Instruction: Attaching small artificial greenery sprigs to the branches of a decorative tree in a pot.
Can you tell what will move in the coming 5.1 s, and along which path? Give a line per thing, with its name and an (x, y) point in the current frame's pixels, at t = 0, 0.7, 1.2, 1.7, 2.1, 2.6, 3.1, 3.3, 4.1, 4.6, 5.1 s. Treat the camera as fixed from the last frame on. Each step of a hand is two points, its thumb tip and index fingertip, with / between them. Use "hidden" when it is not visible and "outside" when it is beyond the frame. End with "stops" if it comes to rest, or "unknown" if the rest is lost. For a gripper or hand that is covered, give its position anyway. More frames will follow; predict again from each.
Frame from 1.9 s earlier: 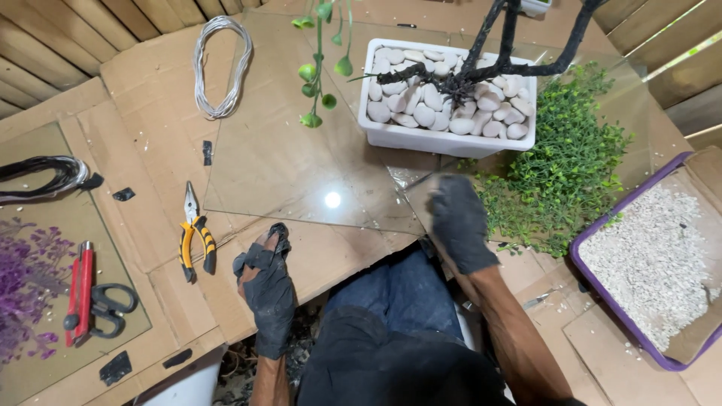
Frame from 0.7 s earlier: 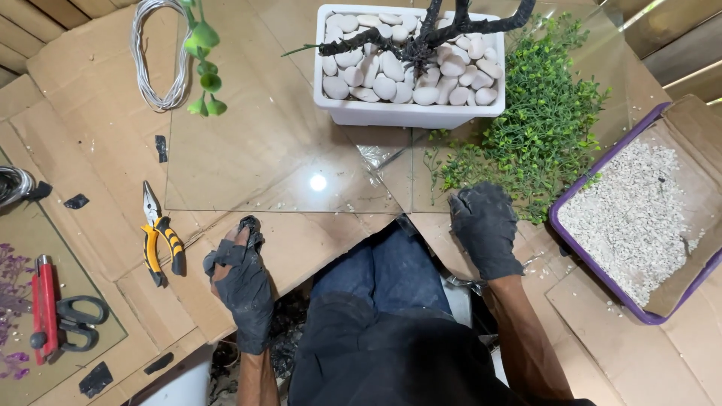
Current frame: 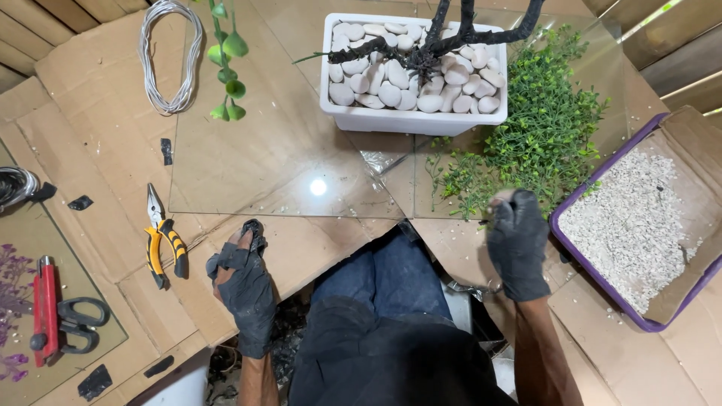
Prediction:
left hand: (260, 242)/(243, 233) (246, 255)/(244, 237) (249, 253)/(245, 237) (252, 251)/(247, 236) (249, 257)/(245, 241) (246, 254)/(244, 236) (225, 259)/(243, 235) (219, 258)/(243, 233) (330, 227)/(323, 229) (368, 222)/(373, 220) (354, 219)/(361, 215)
right hand: (496, 198)/(502, 201) (544, 189)/(546, 193) (401, 167)/(407, 137) (397, 163)/(412, 150) (391, 162)/(409, 137) (403, 185)/(411, 167) (416, 182)/(410, 180) (430, 207)/(438, 180) (468, 240)/(478, 242) (480, 249)/(482, 245) (454, 252)/(450, 249)

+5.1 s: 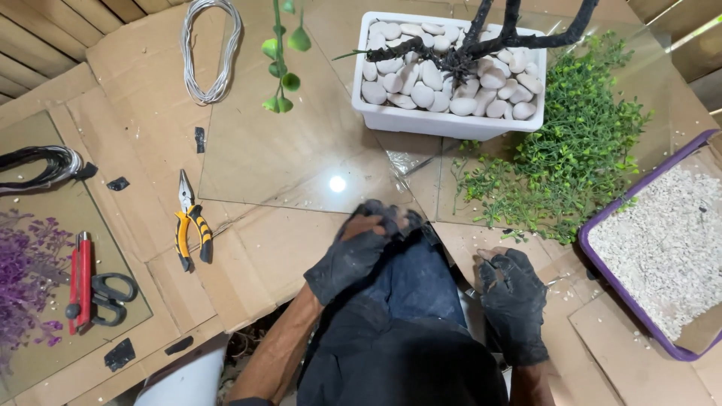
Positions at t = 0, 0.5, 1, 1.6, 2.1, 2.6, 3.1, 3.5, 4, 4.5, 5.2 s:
crumpled black cloth: hidden hidden (484, 271) (491, 261) (636, 161) (653, 152) stops
small green sprig: (460, 176) (460, 176) (460, 176) (460, 176) (460, 176) (460, 176) (460, 176) (460, 176) (444, 202) (494, 199) (524, 173)
left hand: (382, 221)/(388, 217) (439, 189)/(431, 197) (491, 253)/(490, 238) (479, 255)/(477, 242) (447, 246)/(452, 239) (468, 194)/(439, 174) (412, 185)/(393, 185) (399, 189)/(385, 178) (413, 214)/(412, 195) (449, 228)/(437, 207) (448, 225)/(440, 207)
right hand: (480, 261)/(477, 258) (478, 255)/(488, 254) (467, 252)/(497, 238) (497, 250)/(501, 248) (643, 153)/(649, 162) (528, 174)/(529, 161) (506, 175)/(514, 155) (499, 189)/(512, 160) (504, 202)/(515, 172) (445, 233)/(446, 225) (483, 214)/(470, 204)

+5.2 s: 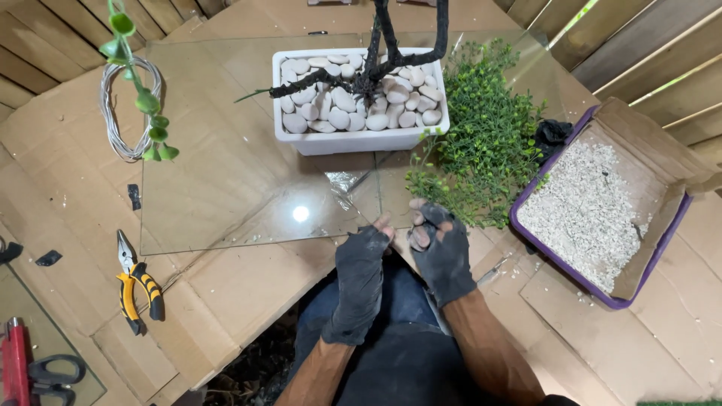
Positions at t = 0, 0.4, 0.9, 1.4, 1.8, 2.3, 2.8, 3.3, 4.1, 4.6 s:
small green sprig: (424, 164) (386, 209) (385, 210) (290, 180) (216, 145) (212, 129) (207, 127) (205, 135) stops
small green sprig: hidden hidden hidden hidden hidden hidden hidden hidden (484, 189) (457, 173)
left hand: (390, 226)/(382, 211) (405, 206)/(391, 182) (375, 215)/(370, 196) (310, 214)/(315, 215) (220, 166)/(215, 182) (207, 156)/(209, 160) (170, 178)/(188, 170) (245, 188)/(245, 172) (432, 208)/(419, 189) (371, 195)/(390, 182)
right hand: (419, 210)/(408, 203) (434, 263)/(408, 255) (443, 284)/(410, 260) (393, 254)/(394, 249) (421, 260)/(418, 254) (421, 260)/(418, 253) (463, 222)/(475, 214) (465, 214)/(473, 213) (470, 192)/(483, 195) (467, 181)/(477, 182)

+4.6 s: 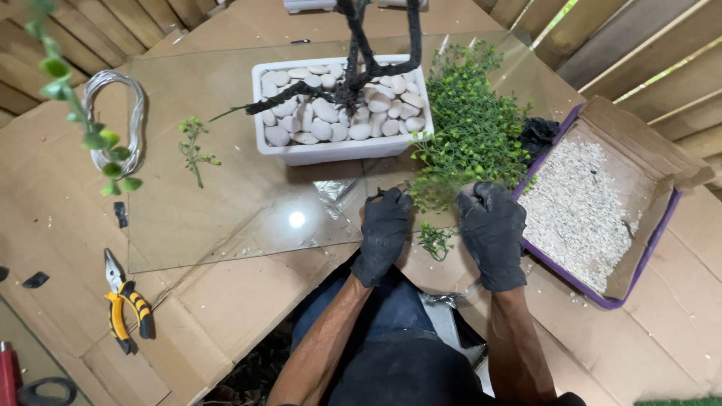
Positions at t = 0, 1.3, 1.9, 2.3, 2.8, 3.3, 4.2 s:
small green sprig: (449, 183) (608, 203) (408, 168) (274, 174) (220, 142) (220, 148) (235, 147)
thin green sprig: (415, 189) (381, 171) (368, 190) stops
left hand: (366, 203)/(385, 190) (368, 193)/(402, 192) (393, 228)/(393, 212) (289, 208)/(299, 211) (212, 167)/(216, 174) (200, 177)/(206, 194) (187, 194)/(200, 176)
right hand: (459, 190)/(469, 191) (460, 161)/(467, 169) (417, 203)/(422, 204) (334, 244)/(347, 227) (344, 268)/(358, 262) (339, 266)/(344, 258) (250, 165)/(264, 164)

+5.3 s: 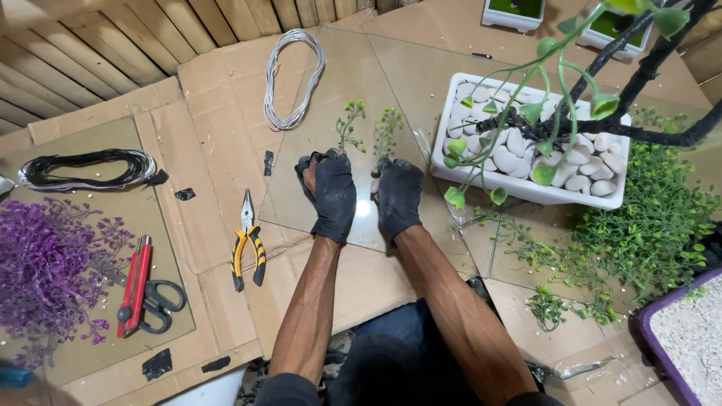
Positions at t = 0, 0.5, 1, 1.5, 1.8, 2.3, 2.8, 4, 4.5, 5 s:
small green sprig: (386, 134) (386, 133) (370, 125) (374, 118) (393, 127) (407, 126) (424, 127) hidden hidden hidden
small green sprig: hidden hidden hidden hidden hidden hidden hidden hidden (597, 245) (667, 251)
left hand: (322, 160)/(331, 146) (325, 161)/(328, 145) (306, 154)/(320, 137) (319, 147)/(337, 144) (306, 145)/(328, 150) (340, 152)/(357, 158) (353, 149)/(367, 166) (498, 276)/(491, 260) (509, 284)/(502, 267) (569, 277)/(558, 251)
right hand: (375, 164)/(369, 177) (376, 166)/(389, 159) (362, 161)/(372, 160) (370, 151)/(376, 159) (388, 155)/(389, 166) (403, 163)/(404, 173) (405, 169)/(416, 169) (592, 279)/(598, 273) (610, 264)/(633, 245) (636, 265)/(640, 258)

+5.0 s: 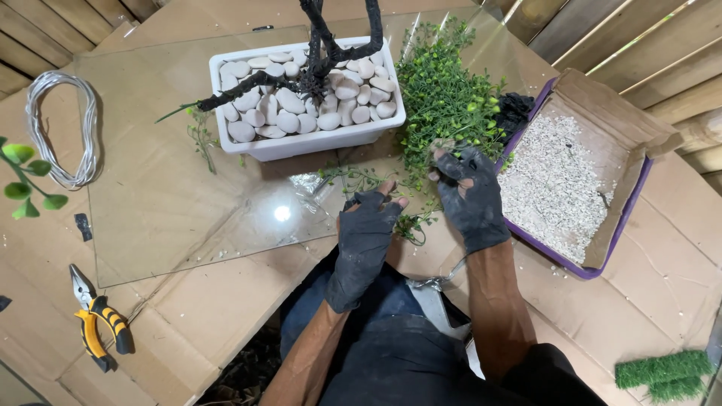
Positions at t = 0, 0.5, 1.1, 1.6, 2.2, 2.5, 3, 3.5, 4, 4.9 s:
small green sprig: (451, 143) (412, 160) (481, 135) (373, 154) (257, 210) (202, 155) (221, 121) (225, 130) (220, 145) (220, 145)
left hand: (395, 201)/(386, 182) (387, 211)/(378, 193) (352, 216)/(367, 214) (355, 215)/(355, 206) (298, 231)/(292, 223) (214, 195)/(225, 207) (218, 142)/(205, 149) (192, 149)/(190, 154) (287, 203)/(282, 215) (364, 190)/(348, 182)
right hand: (435, 166)/(439, 158) (409, 185)/(410, 164) (442, 190)/(432, 190) (387, 188)/(383, 185) (291, 240)/(302, 231) (298, 259)/(306, 240) (330, 259)/(334, 241) (330, 255)/(337, 239) (422, 203)/(432, 193) (408, 197)/(422, 164)

